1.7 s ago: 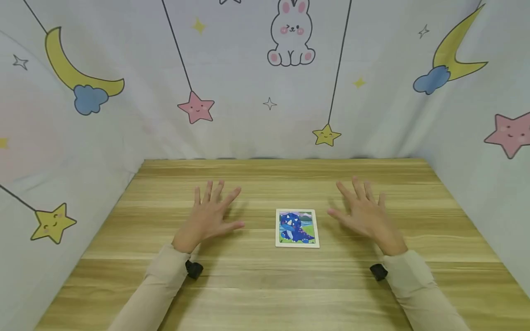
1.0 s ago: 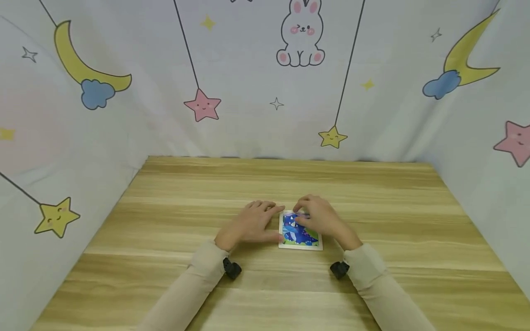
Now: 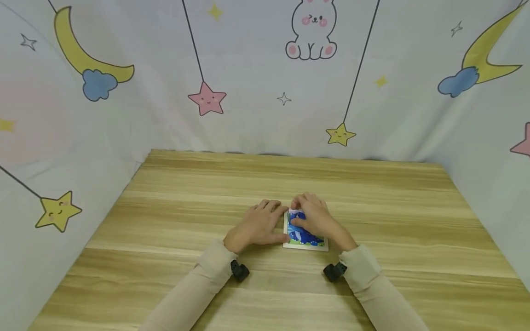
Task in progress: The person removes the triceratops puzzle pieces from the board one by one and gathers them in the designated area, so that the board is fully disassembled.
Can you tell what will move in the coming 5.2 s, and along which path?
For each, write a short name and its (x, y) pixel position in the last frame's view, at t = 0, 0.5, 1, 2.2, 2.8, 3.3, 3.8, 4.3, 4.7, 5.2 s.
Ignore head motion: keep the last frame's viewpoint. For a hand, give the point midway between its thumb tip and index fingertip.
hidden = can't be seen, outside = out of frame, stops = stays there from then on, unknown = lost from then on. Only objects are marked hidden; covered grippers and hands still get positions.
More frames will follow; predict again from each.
blue and pink corner puzzle piece: (295, 216) (325, 202) (339, 206) stops
blue and white edge puzzle piece: (304, 218) (304, 218) (304, 218) (301, 216) (350, 205) (359, 208) stops
teal mountain corner puzzle piece: (315, 218) (315, 218) (315, 218) (315, 218) (315, 218) (315, 218) (315, 218) (312, 219) (314, 217) (360, 202)
right hand: (287, 214) (318, 198) (329, 197) (298, 212) (346, 199) (353, 201) (311, 212) (305, 217) (306, 215) (352, 197)

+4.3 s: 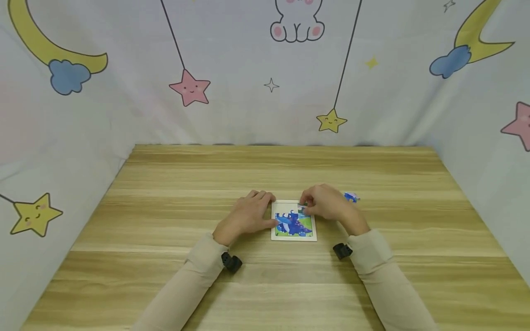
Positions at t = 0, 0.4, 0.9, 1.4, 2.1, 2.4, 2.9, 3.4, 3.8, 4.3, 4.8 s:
white square puzzle board: (293, 221) (293, 221) (293, 221) (293, 221) (293, 221) (295, 219) (294, 218) (294, 216) (287, 211) stops
teal mountain corner puzzle piece: (303, 210) (306, 208) (351, 191) (372, 199) stops
light blue edge puzzle piece: (282, 220) (282, 220) (282, 220) (282, 220) (282, 220) (282, 220) (282, 216) (302, 203) (332, 207) (334, 210) hidden
right hand: (296, 208) (298, 206) (343, 186) (364, 193) (317, 189) (284, 210) (279, 215) (298, 199) (327, 201) (327, 203) (286, 208)

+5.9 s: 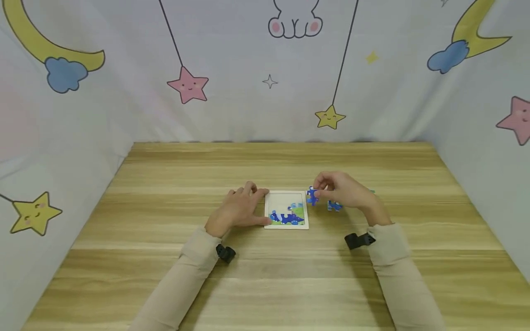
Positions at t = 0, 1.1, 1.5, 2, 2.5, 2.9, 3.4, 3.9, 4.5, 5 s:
dark blue center puzzle piece: (312, 196) (355, 208) stops
green and sky-blue edge puzzle piece: (297, 210) (297, 210) (297, 210) (297, 212) (314, 201) (358, 202) (374, 209) stops
right hand: (310, 192) (347, 198) (310, 201) (294, 210) (313, 198) (353, 195) (369, 204) (348, 189) (283, 206) (272, 217)

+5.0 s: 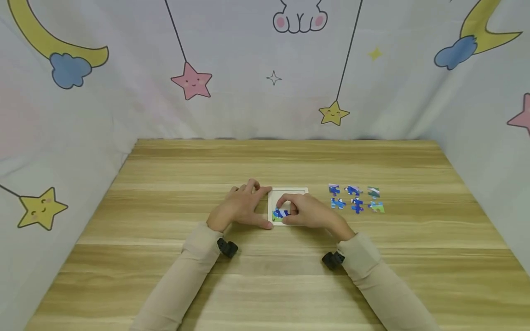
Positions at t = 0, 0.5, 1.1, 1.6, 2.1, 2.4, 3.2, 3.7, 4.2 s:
green and blue corner puzzle piece: (278, 215) (278, 215) (279, 214) (283, 212) (303, 203) (332, 212) (339, 223) stops
right hand: (276, 213) (277, 211) (276, 207) (280, 204) (302, 197) (329, 204) (321, 210) (284, 216) (288, 214)

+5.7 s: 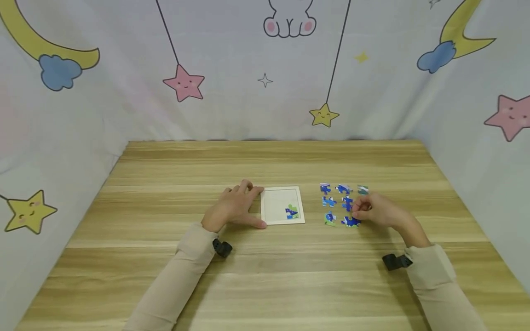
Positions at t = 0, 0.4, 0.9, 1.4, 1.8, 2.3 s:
blue and green tail puzzle piece: (291, 212) (291, 212) (291, 212) (292, 212) (311, 209) (366, 214)
right hand: (346, 214) (326, 209) (290, 210) (287, 208) (307, 201) (357, 204)

